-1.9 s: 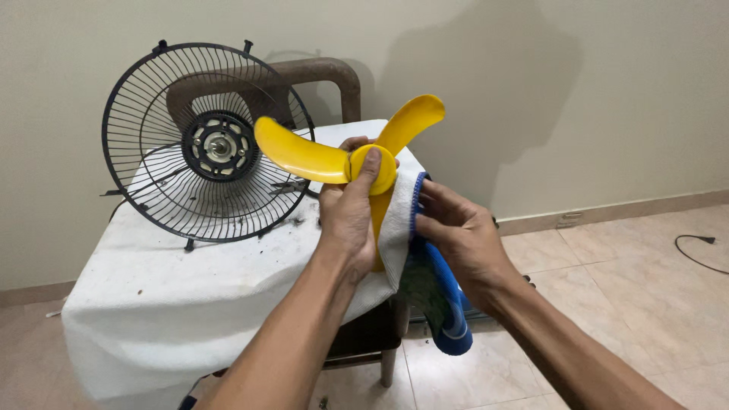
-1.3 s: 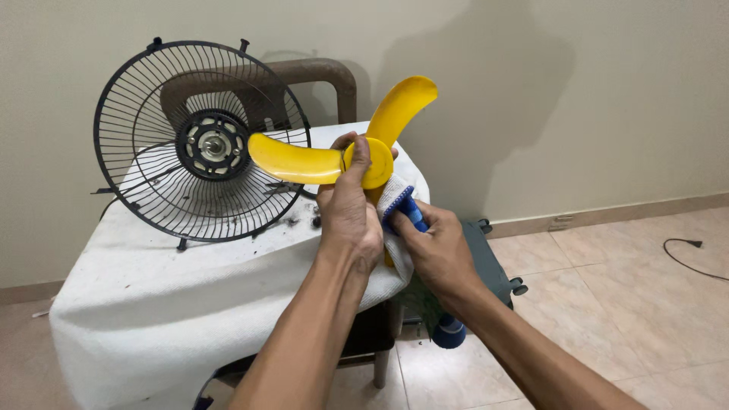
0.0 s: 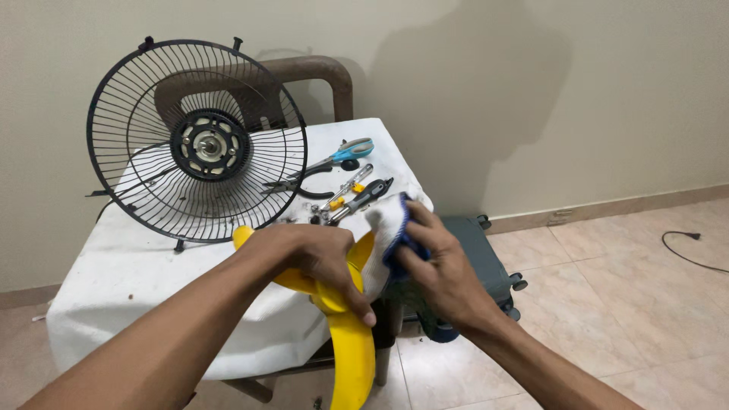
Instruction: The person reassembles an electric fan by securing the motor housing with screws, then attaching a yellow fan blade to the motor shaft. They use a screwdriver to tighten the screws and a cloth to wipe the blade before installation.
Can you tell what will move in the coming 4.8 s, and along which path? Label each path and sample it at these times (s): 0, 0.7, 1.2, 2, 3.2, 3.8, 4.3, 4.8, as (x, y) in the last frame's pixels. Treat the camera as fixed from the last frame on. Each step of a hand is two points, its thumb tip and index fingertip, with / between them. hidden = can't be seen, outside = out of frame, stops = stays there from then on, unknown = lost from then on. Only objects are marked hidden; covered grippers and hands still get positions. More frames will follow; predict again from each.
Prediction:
yellow three-blade fan propeller: (337, 289) (294, 285) (245, 198) (236, 141) (245, 140) (248, 144) stops
black fan body with wire guard: (207, 145) (207, 145) (207, 145) (107, 94) (183, 111) (193, 113) stops
white cloth with blue underside: (237, 260) (242, 263) (293, 254) stops
left hand: (361, 322)/(336, 293) (350, 297)/(288, 270) (201, 109)/(240, 182) (180, 96)/(191, 102) (237, 156)/(209, 90) (228, 153)/(222, 111) (237, 149)/(217, 112) (242, 159)/(213, 92)
right hand: (394, 251)/(383, 227) (413, 239)/(401, 233) (296, 189)/(304, 152) (222, 167)/(248, 128) (258, 155)/(321, 74) (262, 149)/(331, 77) (258, 152)/(332, 78) (262, 167)/(331, 79)

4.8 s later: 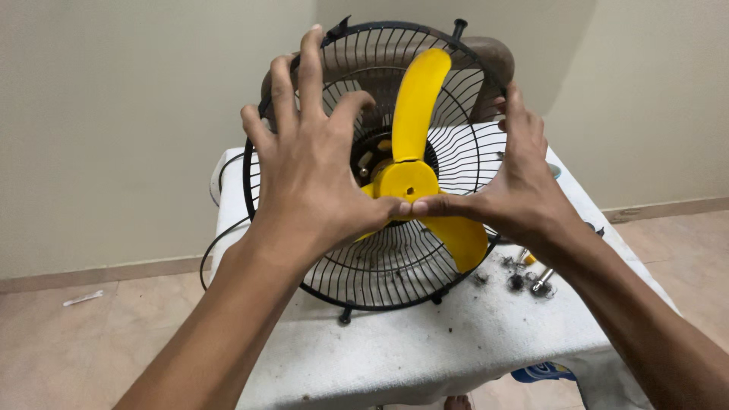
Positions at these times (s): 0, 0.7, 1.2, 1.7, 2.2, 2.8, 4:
yellow three-blade fan propeller: (407, 189) (410, 189) (393, 199) (415, 191) (424, 208) (410, 196) (408, 193)
black fan body with wire guard: (382, 167) (382, 169) (370, 177) (361, 181) (349, 192) (367, 181) (367, 182)
left hand: (402, 215)/(361, 111) (405, 203)/(364, 133) (312, 139)/(301, 149) (299, 94)/(291, 162) (278, 106)/(292, 205) (254, 77)/(250, 171) (246, 74)/(280, 162)
right hand: (420, 222)/(516, 92) (423, 217)/(520, 91) (411, 173)/(446, 134) (380, 197)/(421, 151) (441, 283)/(439, 156) (505, 203)/(500, 113) (540, 192)/(523, 194)

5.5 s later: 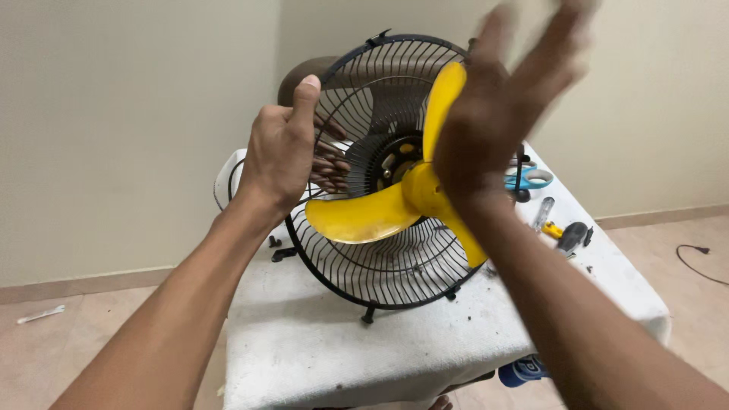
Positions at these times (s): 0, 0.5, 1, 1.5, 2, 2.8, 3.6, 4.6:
yellow three-blade fan propeller: (427, 189) (422, 184) (432, 182) (431, 184) (429, 185) (436, 186) stops
left hand: (307, 76)/(312, 154) (311, 76)/(303, 152) (302, 77)/(348, 111) (296, 111)/(331, 173) (289, 105)/(328, 168) (316, 99)/(331, 172) (322, 90)/(319, 166) (313, 90)/(343, 158)
right hand: (531, 34)/outside (443, 53)/(455, 11) (405, 189)/(463, 90) (412, 233)/(437, 134) (514, 169)/(509, 181) (409, 198)/(451, 181) (452, 214)/(425, 234) (501, 138)/(483, 128)

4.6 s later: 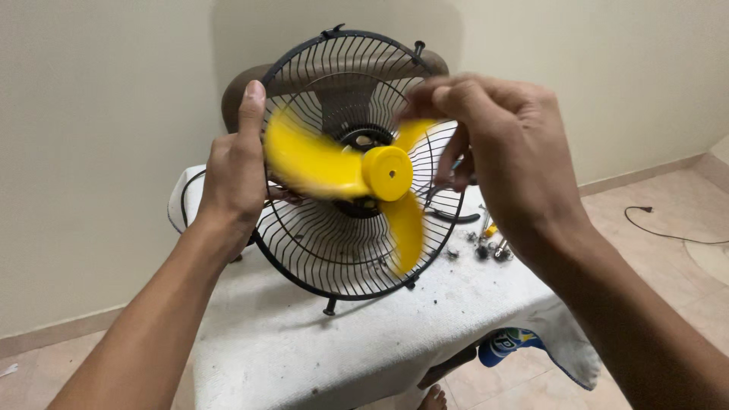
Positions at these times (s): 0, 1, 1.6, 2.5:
left hand: (251, 88)/(294, 155) (257, 86)/(296, 151) (252, 88)/(281, 156) (325, 144)/(235, 90)
right hand: (439, 117)/(424, 111) (369, 167)/(377, 222) (487, 79)/(466, 88) (396, 167)/(417, 143)

